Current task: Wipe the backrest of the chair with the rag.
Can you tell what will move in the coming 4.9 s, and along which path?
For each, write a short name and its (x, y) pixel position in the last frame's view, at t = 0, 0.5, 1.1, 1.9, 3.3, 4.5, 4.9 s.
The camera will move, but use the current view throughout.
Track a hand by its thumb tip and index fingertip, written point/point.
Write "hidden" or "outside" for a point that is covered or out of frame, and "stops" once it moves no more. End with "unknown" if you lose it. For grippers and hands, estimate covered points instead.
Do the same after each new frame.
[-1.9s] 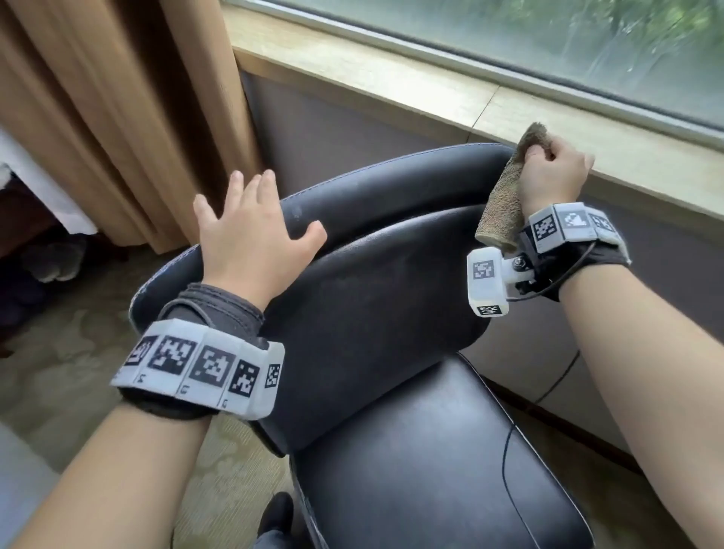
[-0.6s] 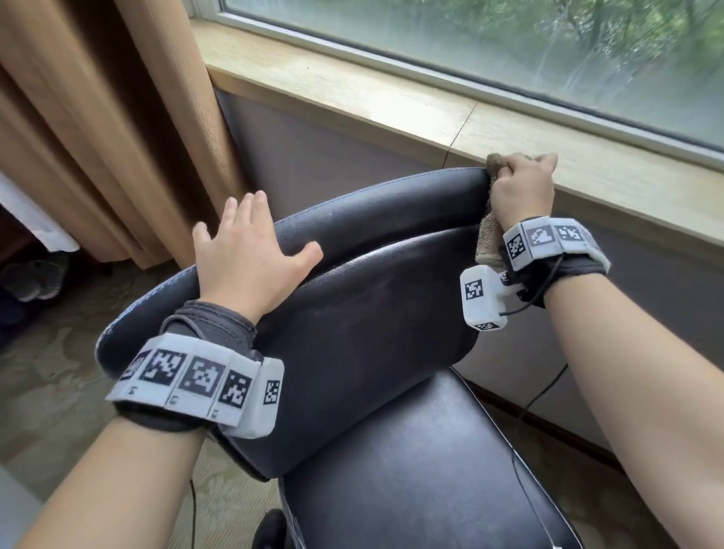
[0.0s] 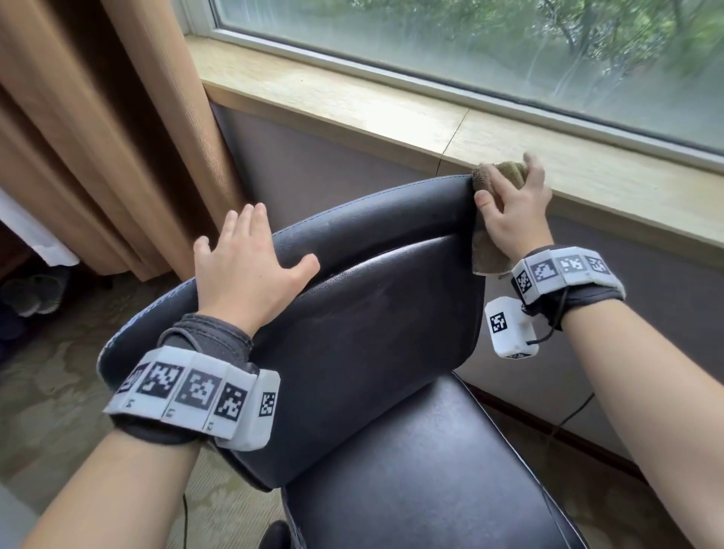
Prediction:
olive-brown folded rag: (491, 215) (477, 213) (471, 208) (469, 207) (346, 222) (364, 222) (345, 229)
left hand: (306, 250)/(255, 197) (308, 249)/(256, 196) (310, 249)/(260, 194) (313, 251)/(263, 194) (316, 253)/(267, 195) (203, 305)/(163, 235) (193, 307)/(149, 228)
right hand: (479, 192)/(481, 167) (475, 185)/(478, 162) (473, 181)/(466, 158) (468, 168)/(456, 163) (347, 205)/(312, 195) (365, 206)/(347, 191) (342, 215)/(328, 193)

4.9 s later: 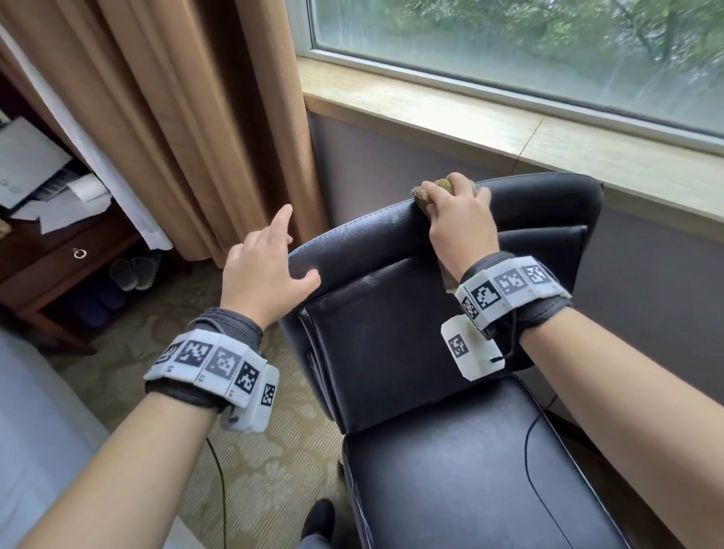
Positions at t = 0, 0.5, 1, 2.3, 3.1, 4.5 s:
olive-brown folded rag: (436, 213) (429, 217) (423, 217) (398, 263) (410, 210) (409, 223)
left hand: (313, 266)/(288, 202) (329, 313)/(351, 268) (340, 304)/(347, 258) (394, 230)/(409, 233) (423, 167)/(417, 161) (416, 209)/(432, 170)
right hand: (436, 200)/(423, 182) (427, 206)/(415, 184) (422, 213)/(406, 194) (402, 287)/(397, 186) (470, 223)/(482, 190) (471, 237)/(491, 193)

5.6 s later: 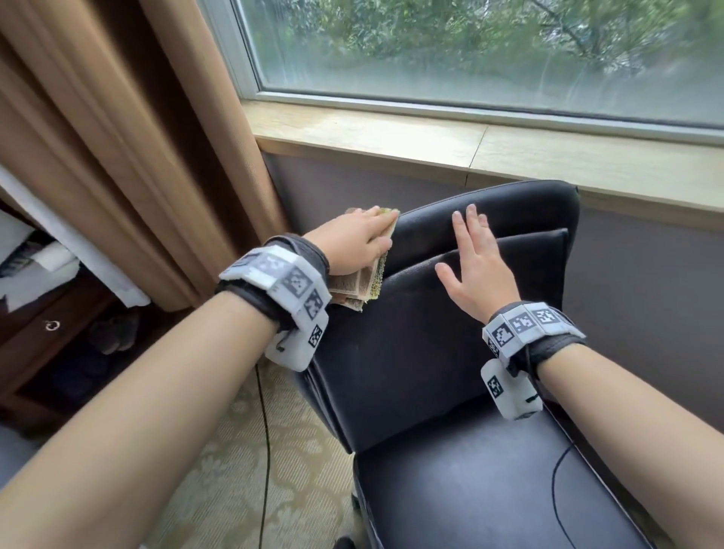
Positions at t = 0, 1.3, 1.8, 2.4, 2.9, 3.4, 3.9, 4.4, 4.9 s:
olive-brown folded rag: (362, 263) (397, 230) (350, 241) (352, 233) (318, 252) (292, 271) (298, 263) (288, 275) (260, 327)
left hand: (384, 237)/(395, 204) (409, 249)/(405, 192) (337, 293)/(347, 239) (357, 253)/(383, 212) (327, 267)/(348, 228) (285, 296)/(312, 264) (308, 276)/(332, 234) (290, 297)/(317, 265) (250, 354)/(252, 309)
right hand: (440, 260)/(458, 211) (452, 252)/(458, 209) (451, 255)/(457, 210) (450, 257)/(464, 210) (440, 260)/(458, 212) (443, 259)/(458, 212) (443, 259)/(465, 212) (420, 263)/(425, 218) (391, 274)/(399, 225)

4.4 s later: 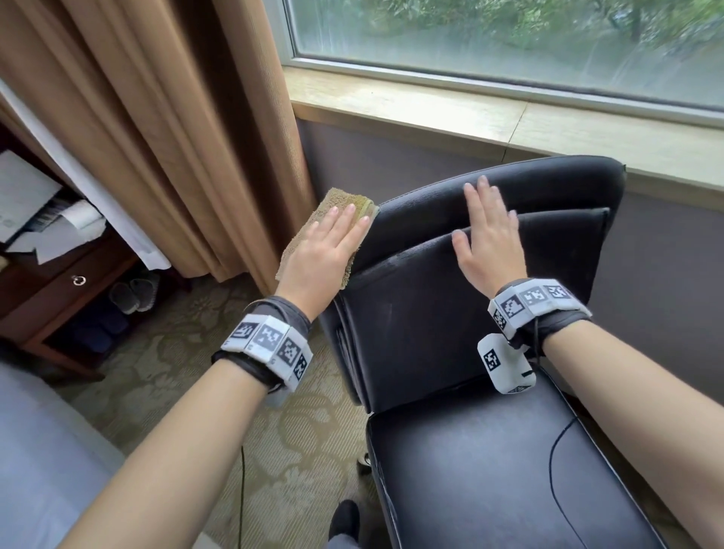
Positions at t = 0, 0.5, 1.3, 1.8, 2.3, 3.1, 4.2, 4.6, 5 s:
olive-brown folded rag: (331, 231) (302, 279) (344, 227) (320, 252) (330, 243) (321, 244) (295, 281) (289, 290) (295, 319)
left hand: (332, 253)/(359, 224) (291, 304)/(297, 260) (353, 242)/(359, 203) (325, 267)/(331, 236) (330, 260)/(339, 229) (340, 264)/(356, 230) (307, 301)/(307, 268) (307, 318)/(312, 285) (313, 352)/(319, 325)
right hand: (460, 229)/(470, 184) (431, 237)/(442, 190) (432, 236)/(450, 188) (422, 243)/(440, 193) (421, 241)/(439, 191) (405, 254)/(422, 202) (380, 291)/(392, 247) (370, 321)/(386, 279) (381, 328)/(393, 294)

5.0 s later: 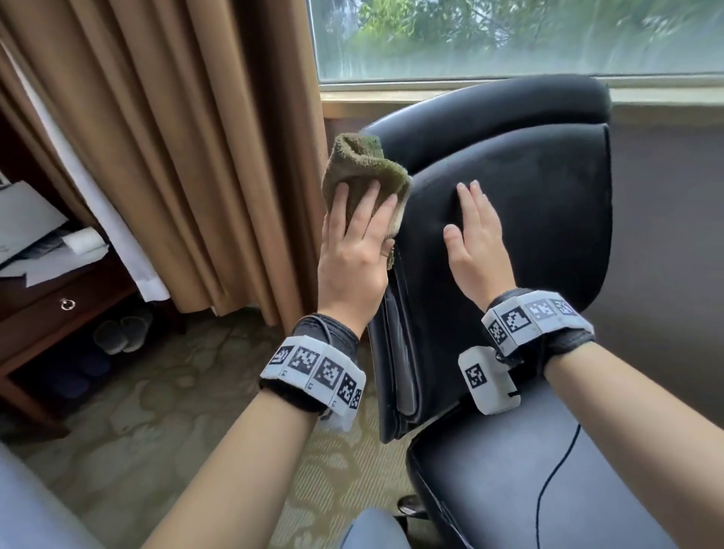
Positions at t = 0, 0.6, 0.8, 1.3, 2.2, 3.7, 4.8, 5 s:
olive-brown folded rag: (364, 187) (349, 168) (352, 196) (399, 200) (418, 262) (428, 243) (404, 264) (409, 311)
left hand: (383, 231)/(390, 198) (365, 192)/(360, 141) (375, 238)/(372, 192) (420, 227)/(414, 191) (428, 299)/(430, 277) (431, 262)/(444, 225) (396, 290)/(402, 259) (406, 339)/(403, 303)
right hand: (451, 225)/(462, 183) (448, 245)/(459, 199) (447, 248)/(458, 200) (479, 254)/(487, 210) (506, 291)/(509, 255) (485, 250)/(479, 233) (476, 293)/(487, 253) (470, 292)/(486, 253)

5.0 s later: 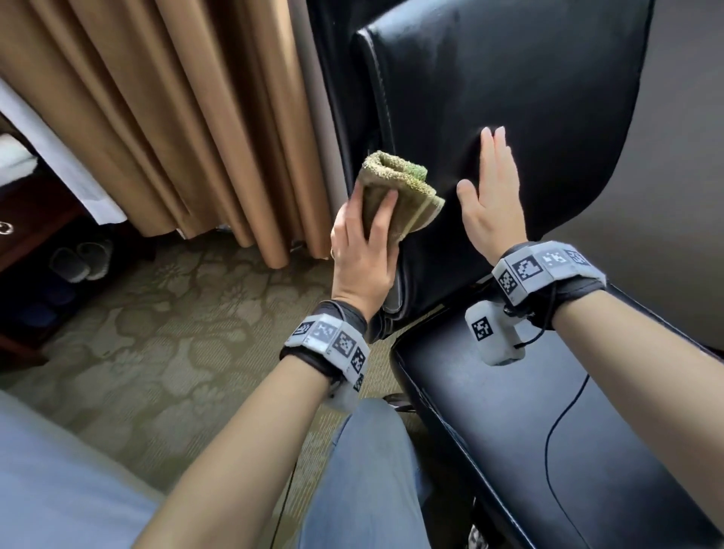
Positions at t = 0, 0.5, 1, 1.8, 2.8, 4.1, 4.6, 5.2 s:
olive-brown folded rag: (396, 201) (394, 183) (383, 212) (384, 217) (370, 182) (380, 147) stops
left hand: (392, 235)/(389, 191) (385, 195)/(405, 159) (415, 209)/(397, 178) (395, 223)/(385, 197) (370, 191)/(364, 160) (380, 162)/(371, 124) (383, 160)/(377, 124) (372, 168)/(375, 125)
right hand: (466, 180)/(487, 131) (471, 188)/(487, 136) (468, 189)/(487, 139) (468, 191)/(485, 141) (398, 71)/outside (353, 68)/outside (356, 71)/outside (416, 98)/(390, 24)

